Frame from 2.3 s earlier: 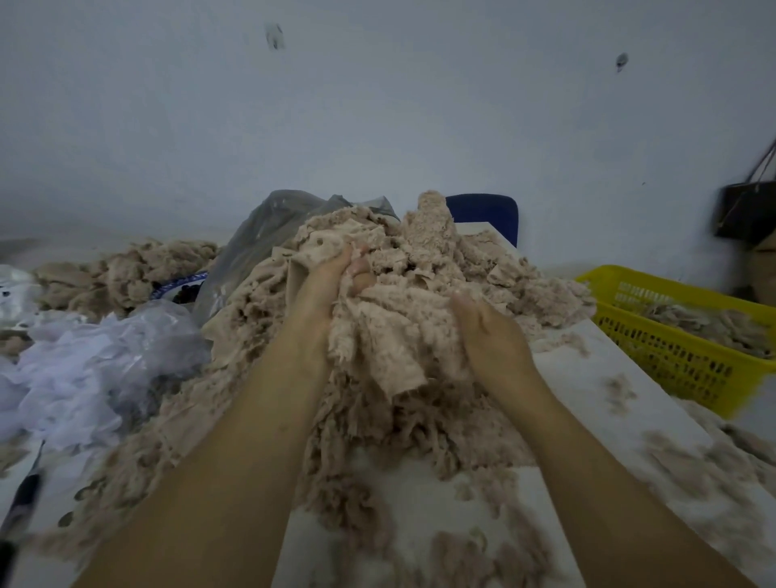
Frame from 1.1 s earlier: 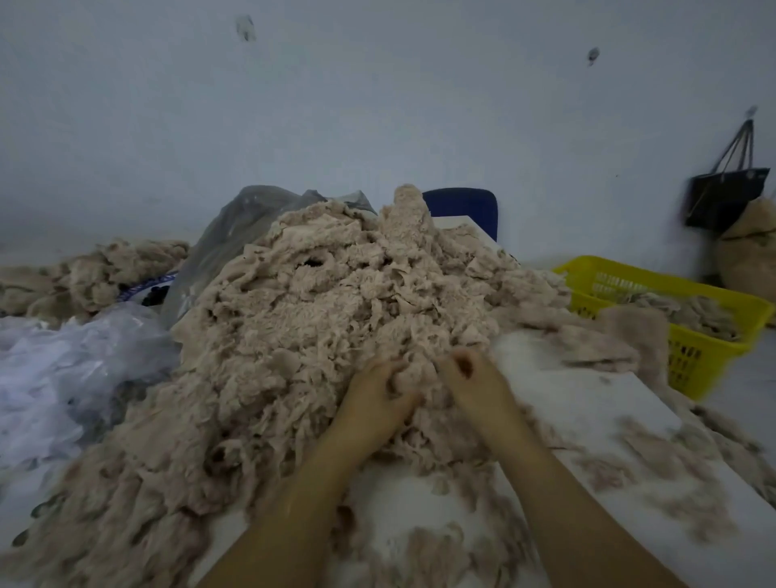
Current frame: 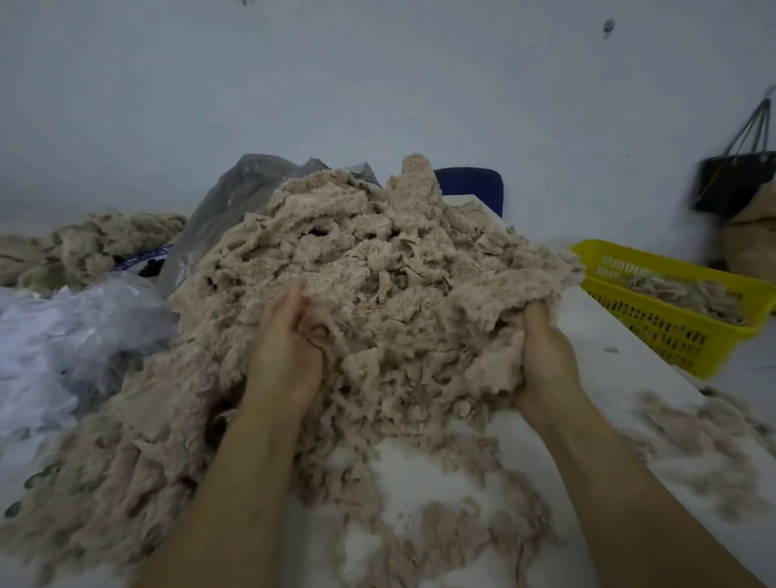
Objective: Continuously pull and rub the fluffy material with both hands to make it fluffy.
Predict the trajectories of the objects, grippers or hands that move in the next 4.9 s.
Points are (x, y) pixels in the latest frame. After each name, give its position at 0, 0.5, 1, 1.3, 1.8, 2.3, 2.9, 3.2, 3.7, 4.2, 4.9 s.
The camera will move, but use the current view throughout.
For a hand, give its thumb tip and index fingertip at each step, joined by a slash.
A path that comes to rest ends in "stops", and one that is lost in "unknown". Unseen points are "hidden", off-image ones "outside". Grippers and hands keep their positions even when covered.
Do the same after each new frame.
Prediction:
beige fluffy fabric scraps: (406, 339) (383, 316) (373, 334) (396, 328) (391, 330) (388, 342) (349, 322) (348, 349) (365, 315) (368, 332) (377, 320)
left hand: (299, 285)/(314, 281) (350, 292)/(377, 284) (310, 294)/(325, 284) (314, 318)/(317, 316) (355, 314)/(368, 315) (346, 290)/(362, 308) (320, 230)/(350, 225) (330, 225)/(363, 242) (432, 260)/(454, 290) (508, 256)/(510, 258) (311, 253)/(339, 278)
right hand: (517, 294)/(481, 309) (409, 360)/(403, 373) (458, 369)/(465, 363) (469, 284)/(459, 308) (433, 237)/(403, 249) (478, 240)/(460, 251) (417, 349)/(427, 323) (383, 423)/(420, 474) (482, 357)/(454, 364) (483, 283)/(473, 262) (469, 288)/(454, 297)

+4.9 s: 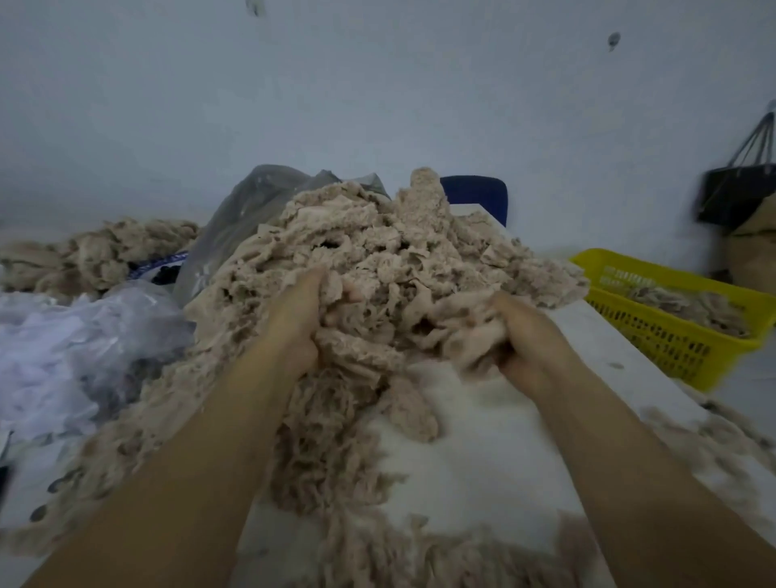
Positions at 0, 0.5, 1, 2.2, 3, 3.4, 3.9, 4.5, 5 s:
beige fluffy fabric scraps: (388, 333) (397, 343) (351, 331) (371, 328) (366, 318) (327, 332) (400, 326) (380, 313) (411, 286)
left hand: (325, 267)/(353, 292) (363, 262)/(369, 273) (294, 234)/(284, 258) (290, 243)/(292, 262) (335, 262)/(367, 270) (239, 255)/(230, 243) (383, 270)/(389, 277) (370, 226)/(394, 237) (414, 225)/(437, 242)
right hand: (477, 304)/(463, 313) (442, 378)/(451, 397) (504, 334)/(496, 332) (454, 321)/(444, 335) (389, 336)/(381, 296) (535, 328)/(514, 337) (441, 290)/(458, 307) (380, 327)/(371, 325) (383, 306)/(407, 248)

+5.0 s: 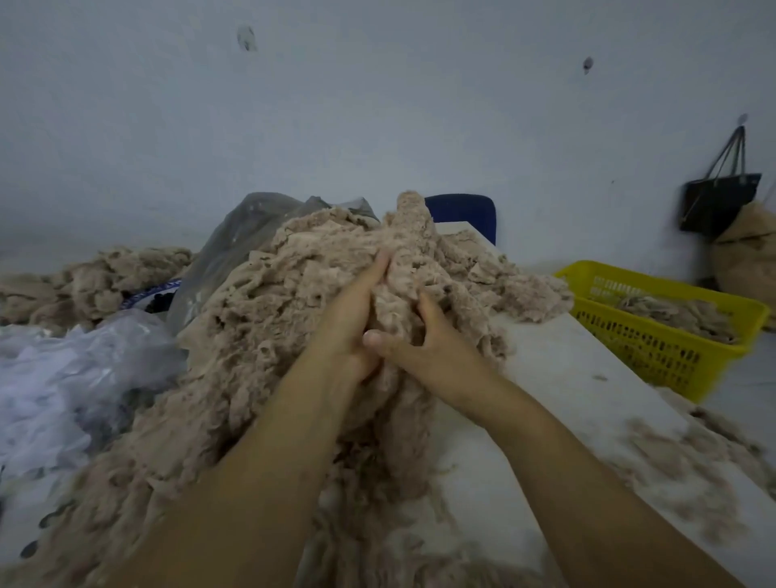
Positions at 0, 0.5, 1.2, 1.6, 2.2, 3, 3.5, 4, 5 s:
beige fluffy fabric scraps: (394, 309) (533, 319) (403, 325) (412, 342) (390, 348) (403, 357) (373, 356) (383, 372) (376, 392)
left hand: (395, 252)/(419, 267) (416, 307)/(425, 312) (426, 335)/(439, 356) (465, 376)/(466, 393) (283, 308)/(305, 308) (475, 422)/(487, 415) (321, 321)/(331, 332) (401, 333)/(420, 360) (414, 300)/(410, 339)
right hand: (365, 331)/(390, 273) (630, 279)/(561, 274) (392, 390)/(398, 409) (419, 316)/(403, 335) (493, 306)/(466, 309) (409, 325)/(388, 348) (487, 321)/(497, 322) (425, 312)/(415, 355) (385, 338)/(380, 326)

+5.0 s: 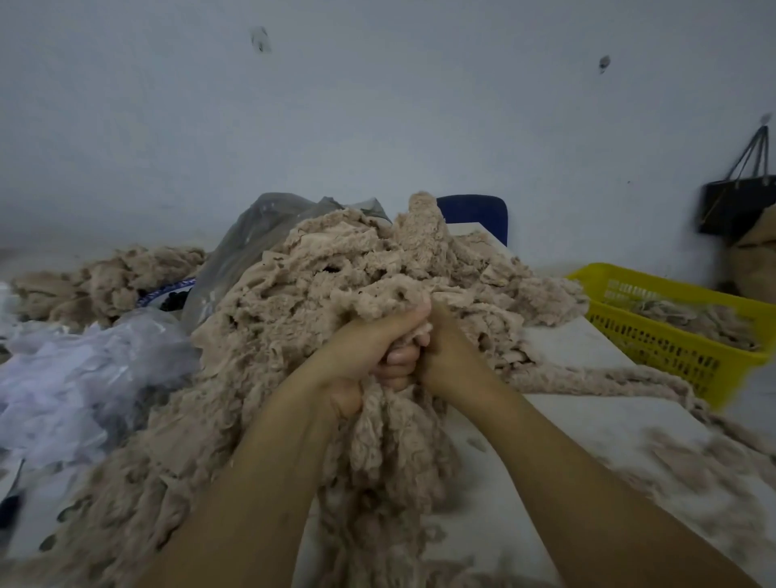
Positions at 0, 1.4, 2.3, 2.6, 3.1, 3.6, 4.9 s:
beige fluffy fabric scraps: (388, 394) (389, 363) (372, 358) (381, 359) (398, 346) (382, 334) (398, 331)
left hand: (428, 302)/(424, 342) (332, 301)/(321, 337) (285, 279)/(291, 298) (346, 265)/(351, 268) (310, 277)/(302, 278) (336, 259)/(336, 263) (325, 286)/(321, 277)
right hand: (398, 340)/(393, 328) (513, 302)/(510, 340) (508, 344)/(509, 352) (425, 306)/(418, 321) (479, 335)/(481, 368) (383, 368)/(377, 367) (484, 347)/(484, 361)

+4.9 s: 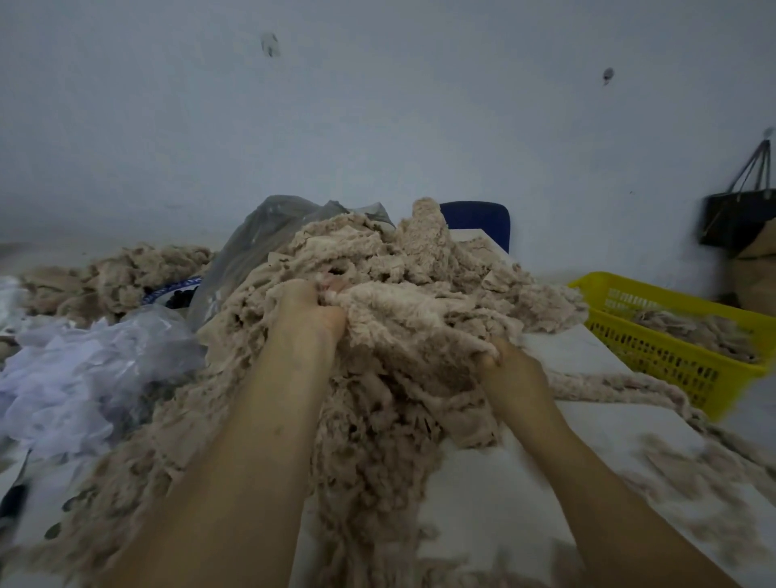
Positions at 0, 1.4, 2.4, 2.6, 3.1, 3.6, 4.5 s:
beige fluffy fabric scraps: (400, 333) (368, 356) (340, 370) (381, 398) (358, 358) (427, 373) (415, 378)
left hand: (329, 287)/(326, 279) (241, 311)/(229, 336) (303, 238)/(305, 253) (403, 264)/(407, 289) (226, 241)/(218, 260) (394, 328)/(429, 345) (439, 403)/(444, 393)
right hand: (483, 351)/(483, 365) (531, 371)/(529, 363) (434, 340)/(442, 355) (376, 350)/(361, 350) (559, 356)/(557, 390) (468, 289)/(436, 315) (485, 340)/(458, 340)

